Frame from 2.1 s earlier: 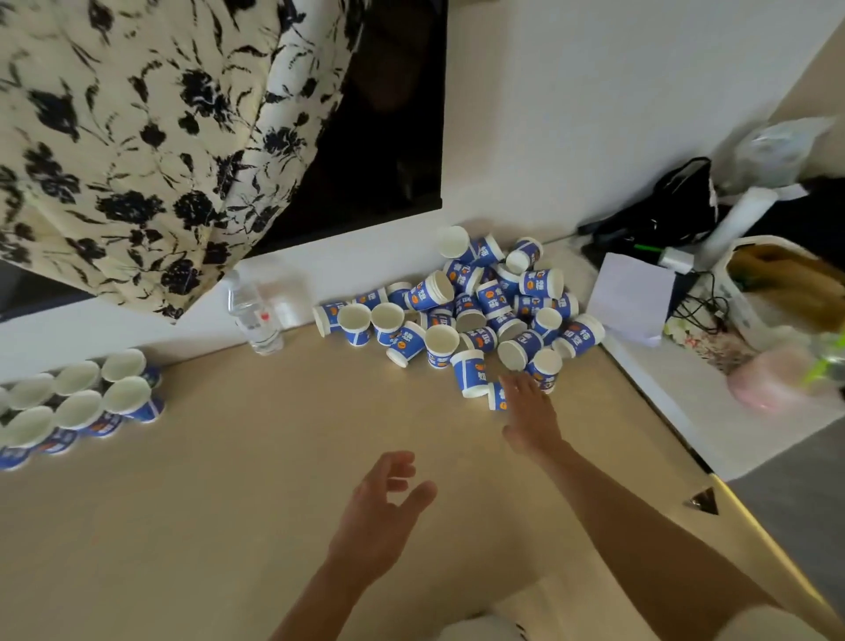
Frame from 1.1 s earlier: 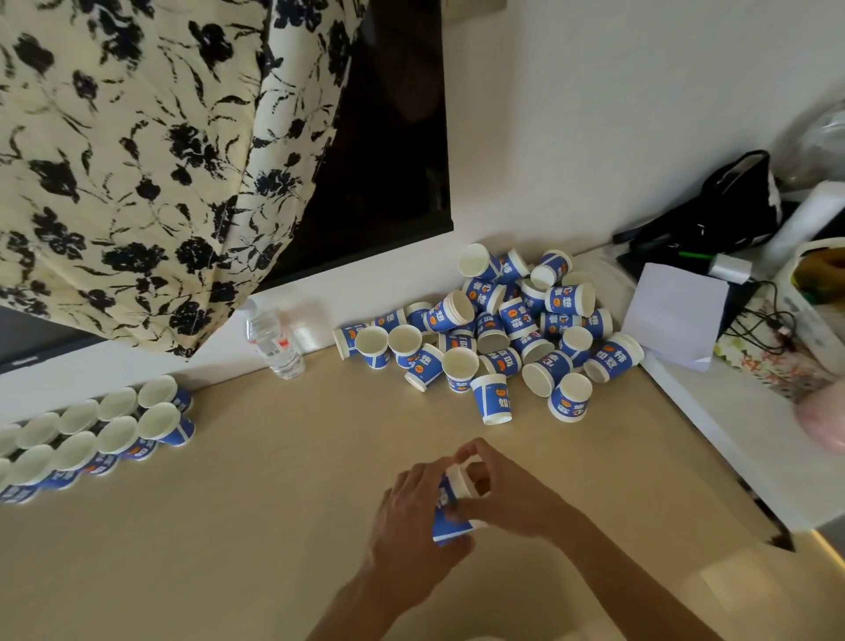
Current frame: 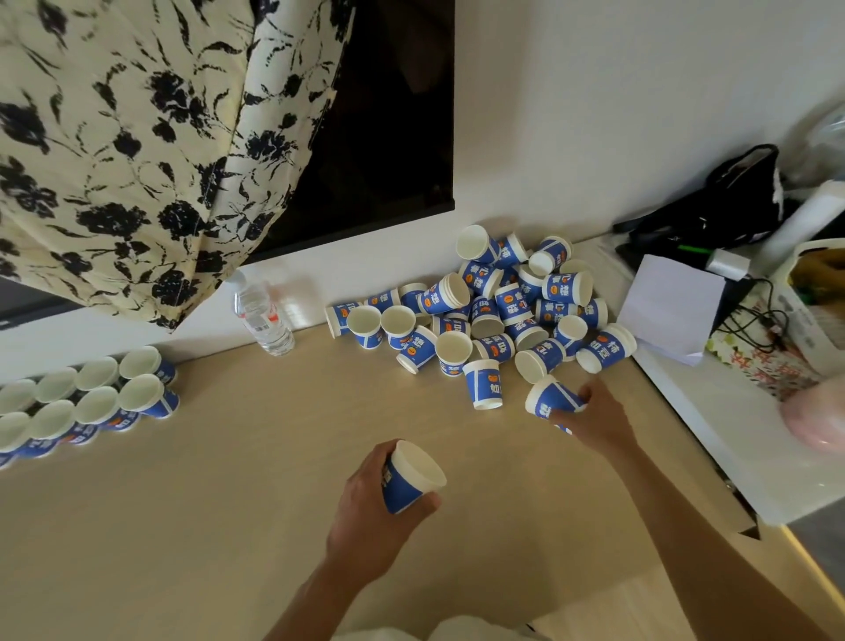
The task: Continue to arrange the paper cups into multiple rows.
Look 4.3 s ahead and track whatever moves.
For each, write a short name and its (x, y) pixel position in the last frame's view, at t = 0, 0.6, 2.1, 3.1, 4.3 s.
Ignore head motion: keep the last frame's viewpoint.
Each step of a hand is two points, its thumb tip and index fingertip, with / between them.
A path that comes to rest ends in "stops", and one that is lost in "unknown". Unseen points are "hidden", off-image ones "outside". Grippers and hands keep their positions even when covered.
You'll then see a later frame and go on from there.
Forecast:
blue and white paper cup: (411, 477) (253, 533) outside outside outside
blue and white paper cup: (554, 402) (359, 476) outside outside outside
left hand: (438, 497)/(408, 447) (291, 549)/(248, 507) outside outside outside
right hand: (550, 415)/(578, 403) (351, 518)/(356, 468) outside outside outside

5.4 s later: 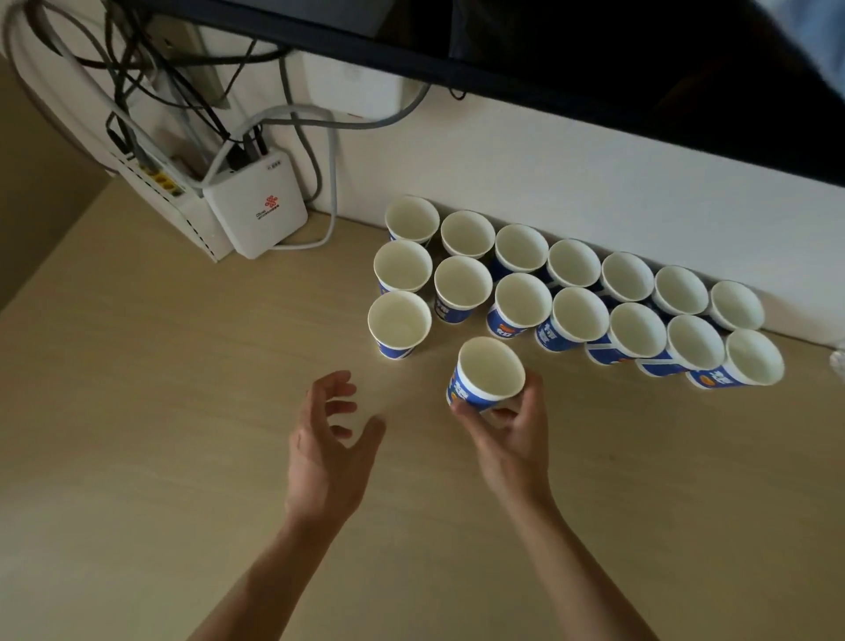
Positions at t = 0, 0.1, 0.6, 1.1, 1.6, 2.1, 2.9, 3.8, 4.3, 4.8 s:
blue and white paper cup: (485, 375) (478, 368) (464, 345) stops
left hand: (379, 417)/(351, 377) (384, 420)/(358, 382) (417, 438)/(397, 402) (425, 453)/(402, 410) (601, 602)/(576, 541) outside outside outside outside outside
right hand: (451, 400)/(492, 372) (447, 391)/(490, 366) (438, 365)/(487, 333) (449, 390)/(492, 359) (639, 589)/(697, 562) outside outside outside outside outside

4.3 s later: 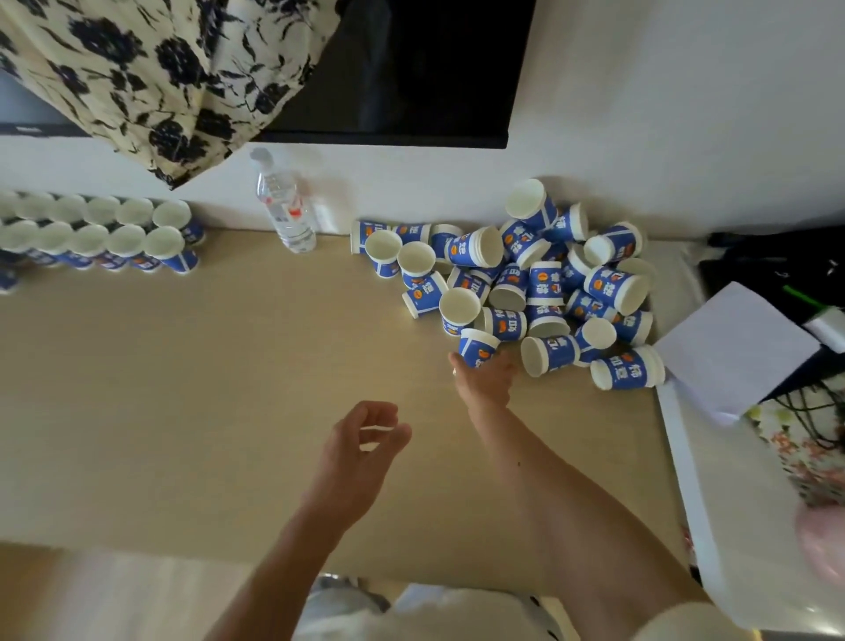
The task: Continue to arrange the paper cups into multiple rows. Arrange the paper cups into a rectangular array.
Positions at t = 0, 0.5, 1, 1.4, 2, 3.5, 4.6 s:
blue and white paper cup: (477, 349) (463, 382) (445, 403) (407, 421) (195, 490) outside outside
blue and white paper cup: (549, 354) (549, 354) (545, 357) (545, 377) (402, 412) outside (4, 305)
left hand: (403, 426)/(399, 416) (462, 409)/(432, 386) (470, 410)/(456, 391) (434, 431)/(418, 414) (239, 482)/(212, 470) outside outside
right hand: (452, 352)/(496, 353) (453, 400)/(488, 373) (542, 391)/(539, 335) (555, 396)/(543, 356) (374, 447)/(390, 405) outside outside/(12, 292)

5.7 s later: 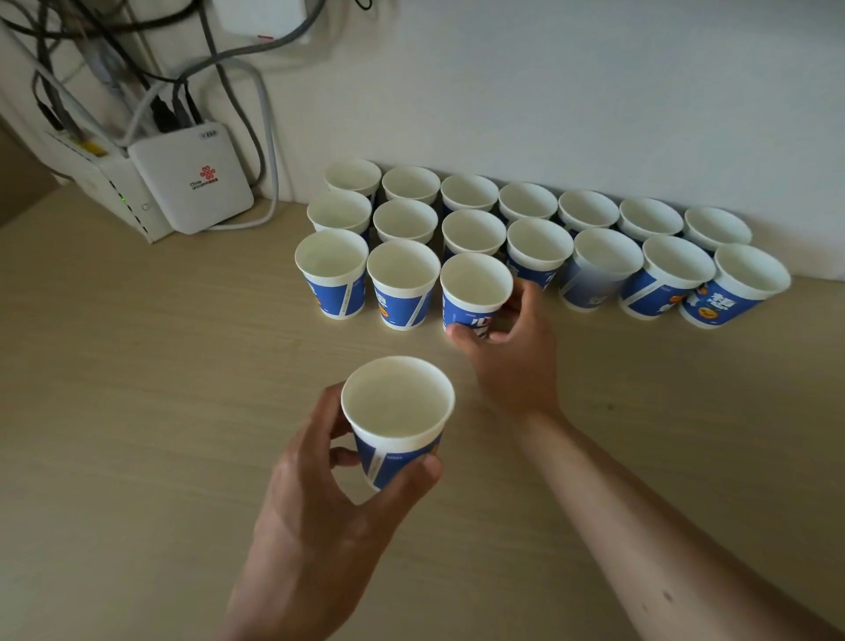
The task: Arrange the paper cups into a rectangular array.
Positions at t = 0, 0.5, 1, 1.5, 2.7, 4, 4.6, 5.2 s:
blue and white paper cup: (397, 420) (461, 395) (564, 340) (552, 311) (541, 308) stops
left hand: (443, 479)/(400, 390) (492, 454)/(446, 373) (537, 449)/(484, 358) (518, 468)/(484, 392) unknown
right hand: (451, 324)/(490, 287) (508, 484)/(509, 379) (536, 376)/(576, 313) (525, 341)/(562, 293) outside unknown

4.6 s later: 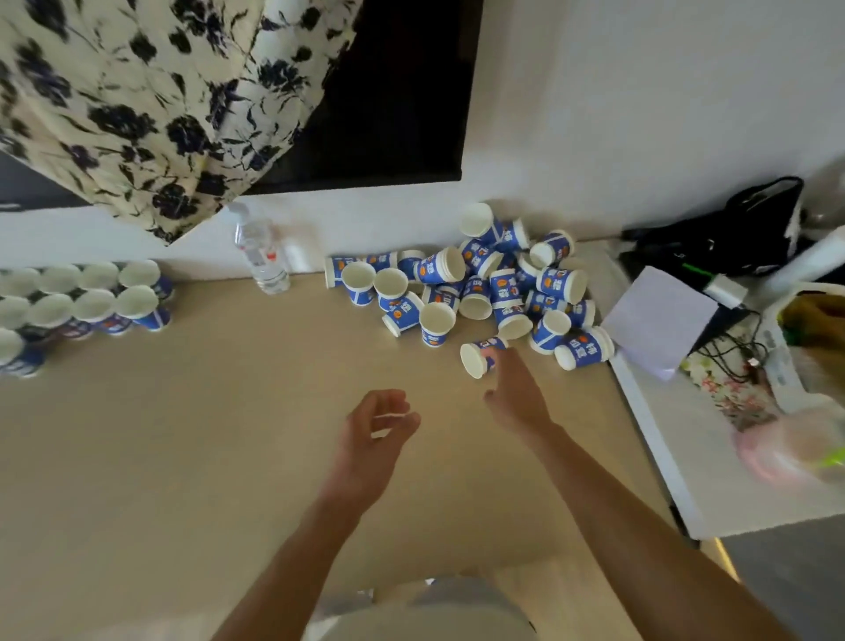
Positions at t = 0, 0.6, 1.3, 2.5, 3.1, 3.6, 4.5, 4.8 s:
blue and white paper cup: (483, 355) (485, 370) (427, 395) (321, 461) outside outside outside outside
blue and white paper cup: (437, 324) (437, 324) (437, 324) (381, 389) (153, 565) (83, 540) outside (17, 358)
left hand: (412, 416)/(409, 401) (442, 403)/(434, 392) (471, 391)/(438, 373) (338, 457)/(322, 447) outside outside outside outside
right hand: (494, 391)/(484, 352) (493, 383)/(477, 352) (457, 429)/(443, 367) (368, 403)/(387, 369) (134, 596)/(159, 535) (70, 567)/(90, 518) outside outside/(33, 350)

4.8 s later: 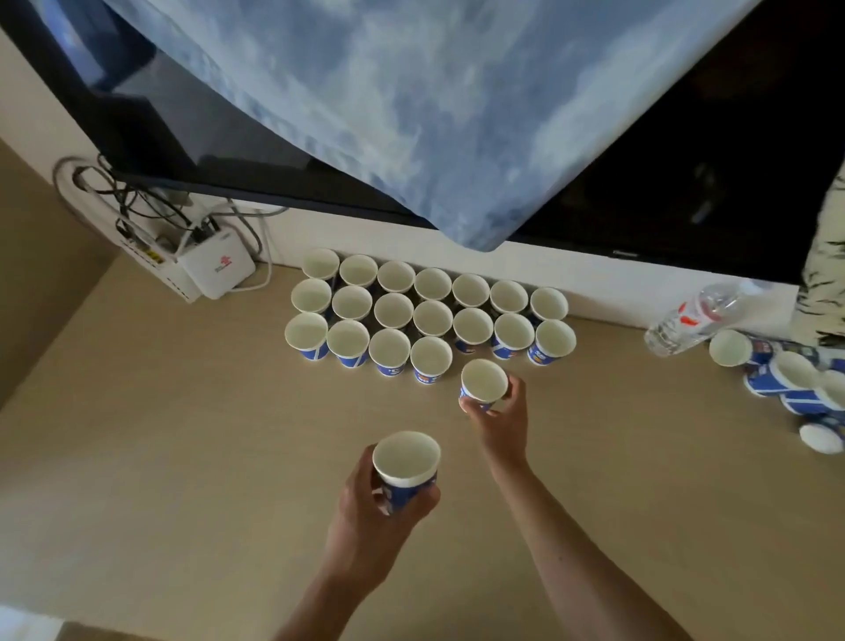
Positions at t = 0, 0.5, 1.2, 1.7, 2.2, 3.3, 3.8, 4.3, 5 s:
blue and white paper cup: (407, 469) (388, 477) (429, 453) (527, 427) (523, 376) (513, 374) stops
blue and white paper cup: (482, 385) (474, 366) stops
left hand: (436, 496)/(411, 458) (417, 500)/(395, 463) (465, 478)/(431, 440) (539, 481)/(493, 416) (480, 491)/(459, 453) (531, 504)/(514, 468) (673, 613)/(617, 551) outside outside
right hand: (463, 400)/(492, 378) (457, 380)/(484, 354) (484, 441)/(501, 411) (511, 455)/(531, 409) (506, 392)/(531, 369) (548, 466)/(581, 442) (657, 533)/(679, 500) outside outside

